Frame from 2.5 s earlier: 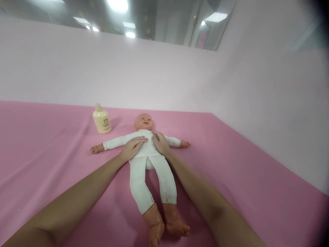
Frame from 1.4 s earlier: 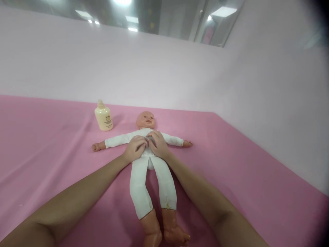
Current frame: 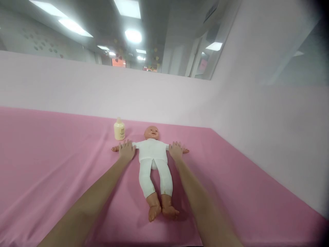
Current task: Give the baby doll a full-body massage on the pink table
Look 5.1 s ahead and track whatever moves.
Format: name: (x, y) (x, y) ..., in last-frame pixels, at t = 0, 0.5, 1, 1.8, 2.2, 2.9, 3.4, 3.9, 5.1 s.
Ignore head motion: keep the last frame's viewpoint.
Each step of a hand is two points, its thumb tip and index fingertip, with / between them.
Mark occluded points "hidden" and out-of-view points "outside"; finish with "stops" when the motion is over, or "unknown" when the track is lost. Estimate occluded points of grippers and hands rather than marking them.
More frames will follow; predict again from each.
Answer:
left hand: (135, 145)/(133, 141) (146, 145)/(144, 142) (150, 150)/(147, 146) (154, 151)/(153, 145) (143, 145)/(141, 142) (152, 174)/(153, 161) (152, 173)/(154, 162) (144, 162)/(146, 155) (137, 158)/(138, 159)
right hand: (170, 145)/(172, 142) (158, 144)/(160, 142) (158, 149)/(159, 144) (154, 151)/(152, 145) (165, 147)/(166, 144) (154, 171)/(152, 159) (152, 177)/(153, 161) (153, 171)/(152, 159) (156, 168)/(151, 161)

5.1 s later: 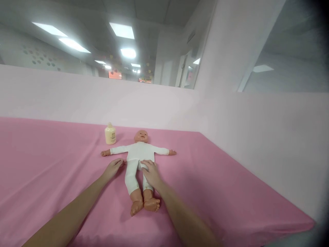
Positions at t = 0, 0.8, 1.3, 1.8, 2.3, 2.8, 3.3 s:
left hand: (125, 159)/(127, 162) (119, 154)/(123, 153) (124, 146)/(124, 146) (123, 147)/(118, 142) (127, 153)/(133, 144) (128, 148)/(125, 145) (130, 151)/(134, 144)

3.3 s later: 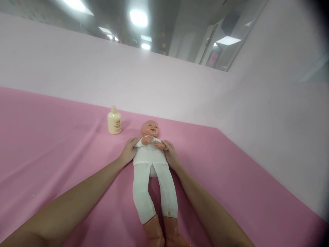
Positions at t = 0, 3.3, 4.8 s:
left hand: (136, 146)/(143, 138) (123, 136)/(122, 131) (134, 144)/(138, 135)
right hand: (165, 148)/(163, 141) (177, 144)/(186, 136) (170, 146)/(170, 136)

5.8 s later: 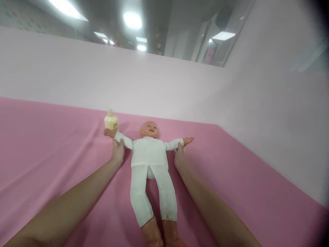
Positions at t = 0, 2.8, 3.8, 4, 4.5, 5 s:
left hand: (123, 138)/(120, 132) (137, 147)/(143, 138) (128, 139)/(125, 128) (134, 145)/(142, 139) (126, 138)/(115, 128) (133, 144)/(139, 137)
right hand: (180, 142)/(188, 139) (163, 147)/(159, 139) (170, 142)/(172, 135) (164, 147)/(160, 141) (177, 143)/(184, 137) (167, 145)/(164, 137)

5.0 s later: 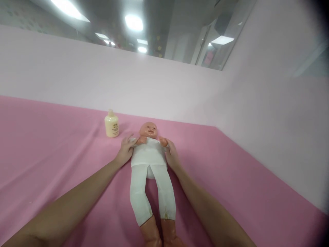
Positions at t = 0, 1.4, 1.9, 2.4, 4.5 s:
left hand: (132, 145)/(139, 137) (131, 146)/(140, 139) (132, 145)/(134, 132) (131, 142)/(128, 129) (124, 137)/(114, 128)
right hand: (166, 146)/(163, 138) (163, 147)/(159, 141) (168, 145)/(170, 137) (172, 145)/(176, 137) (178, 143)/(184, 136)

